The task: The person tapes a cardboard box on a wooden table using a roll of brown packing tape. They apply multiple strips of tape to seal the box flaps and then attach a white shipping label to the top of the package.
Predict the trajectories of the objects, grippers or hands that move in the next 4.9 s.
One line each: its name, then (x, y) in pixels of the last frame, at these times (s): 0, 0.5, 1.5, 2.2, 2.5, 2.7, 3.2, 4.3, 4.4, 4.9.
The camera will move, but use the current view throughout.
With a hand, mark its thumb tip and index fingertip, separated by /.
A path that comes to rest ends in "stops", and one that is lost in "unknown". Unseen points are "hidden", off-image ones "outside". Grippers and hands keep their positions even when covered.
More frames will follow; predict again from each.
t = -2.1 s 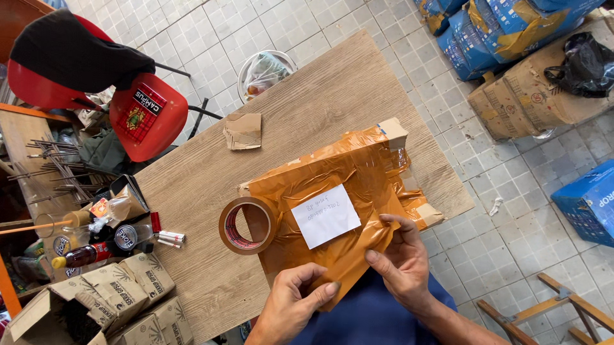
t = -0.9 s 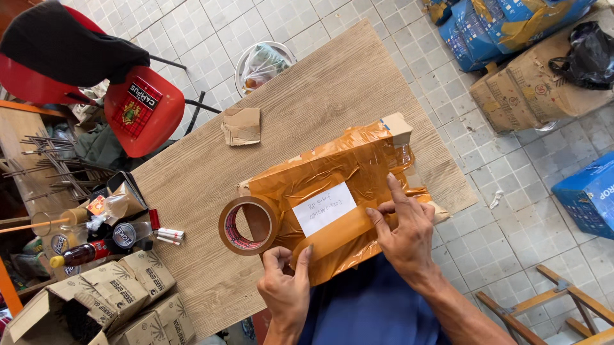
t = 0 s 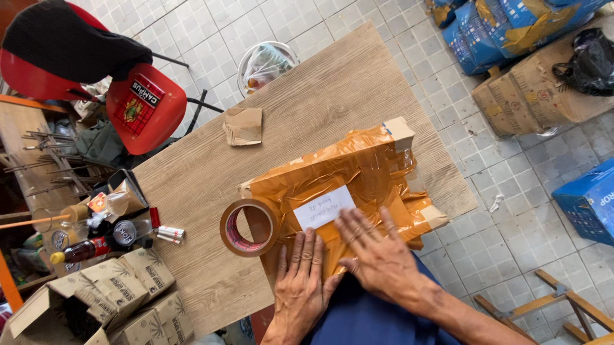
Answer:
roll of brown packing tape: (248, 227) (248, 227) (278, 253) (232, 247) (244, 267) (227, 242) (208, 192) (389, 267) (383, 277) (372, 284)
left hand: (342, 271)/(320, 238) (332, 302)/(301, 261) (311, 273)/(292, 264) (259, 253)/(237, 251) (255, 280)/(240, 277) (237, 257)/(226, 251) (230, 203)/(214, 199) (433, 296)/(423, 282) (422, 302)/(415, 295) (310, 306)/(302, 265)
right hand: (337, 263)/(335, 221) (353, 263)/(366, 213) (308, 256)/(301, 250) (361, 176)/(386, 129) (386, 146)/(383, 127) (408, 163)/(410, 143) (426, 213)/(438, 193) (424, 292)/(420, 288) (418, 300)/(412, 296) (385, 308)/(372, 268)

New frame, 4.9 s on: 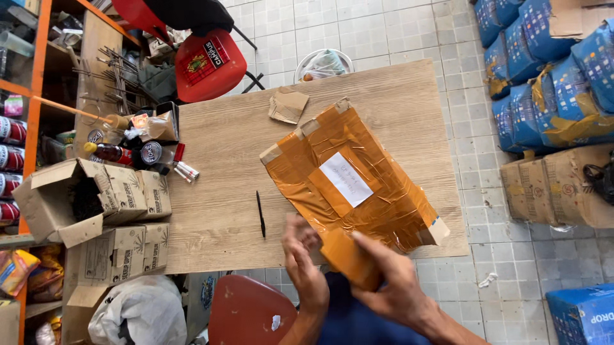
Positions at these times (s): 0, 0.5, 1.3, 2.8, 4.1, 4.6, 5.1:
cardboard box wrapped in brown tape with white label: (352, 184) (345, 187) (343, 191) (348, 185) (364, 173) (364, 175) (395, 178)
roll of brown packing tape: (351, 259) (403, 221) (426, 226) (412, 165) (450, 256) (463, 265) (431, 262)
left hand: (294, 247)/(298, 219) (328, 222)/(306, 200) (286, 223)/(272, 204) (381, 88)/(370, 110) (386, 291)/(433, 219) (424, 237)/(431, 197) (468, 263)/(447, 216)
right hand: (355, 280)/(359, 236) (399, 239)/(429, 194) (428, 238)/(458, 197) (420, 165)/(410, 140) (457, 245)/(423, 224) (469, 258)/(444, 219) (438, 254)/(434, 207)

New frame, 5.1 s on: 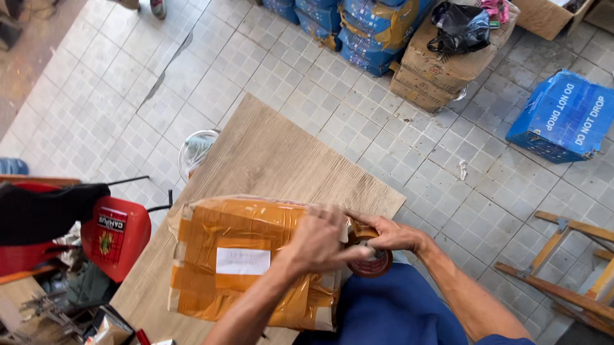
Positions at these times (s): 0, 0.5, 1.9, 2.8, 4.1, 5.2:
cardboard box wrapped in brown tape with white label: (257, 259) (258, 254) (260, 241) (268, 241) (250, 229) (257, 210)
roll of brown packing tape: (369, 254) (366, 241) (376, 300) (339, 301) (327, 253) (335, 237)
left hand: (372, 251)/(340, 218) (350, 220)/(349, 205) (337, 192)/(318, 191) (363, 266)/(365, 224) (335, 190)/(326, 187) (336, 211)/(303, 208)
right hand: (368, 243)/(335, 210) (363, 232)/(346, 210) (374, 291)/(345, 251) (343, 278)/(342, 243) (324, 246)/(325, 190) (335, 232)/(325, 207)

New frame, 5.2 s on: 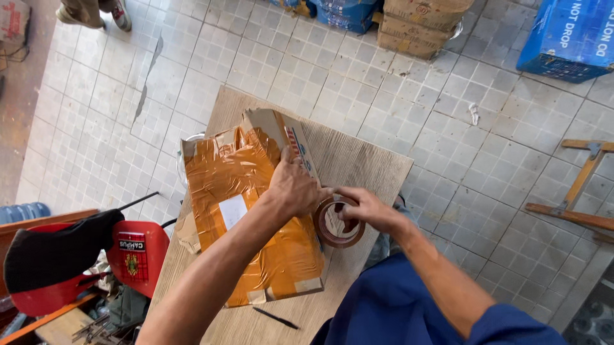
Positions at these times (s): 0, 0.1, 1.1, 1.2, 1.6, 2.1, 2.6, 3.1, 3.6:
cardboard box wrapped in brown tape with white label: (252, 209) (252, 210) (253, 211) (252, 211) (257, 214) (261, 213) (264, 200) (277, 205) (276, 207)
roll of brown packing tape: (340, 220) (340, 220) (347, 292) (346, 290) (347, 296) (345, 296) (388, 224) (367, 246) (365, 242)
left hand: (335, 193)/(300, 197) (334, 194)/(301, 193) (340, 235)/(317, 221) (345, 254)/(317, 230) (322, 164)/(296, 144) (323, 288)/(324, 272) (355, 224)/(355, 199) (375, 234)/(345, 199) (290, 114)/(257, 127)
right hand: (339, 215)/(324, 190) (349, 227)/(334, 189) (349, 286)/(323, 245) (344, 283)/(326, 247) (349, 290)/(321, 246) (353, 289)/(325, 242) (391, 221)/(362, 194) (371, 239)/(363, 191) (366, 238)/(366, 195)

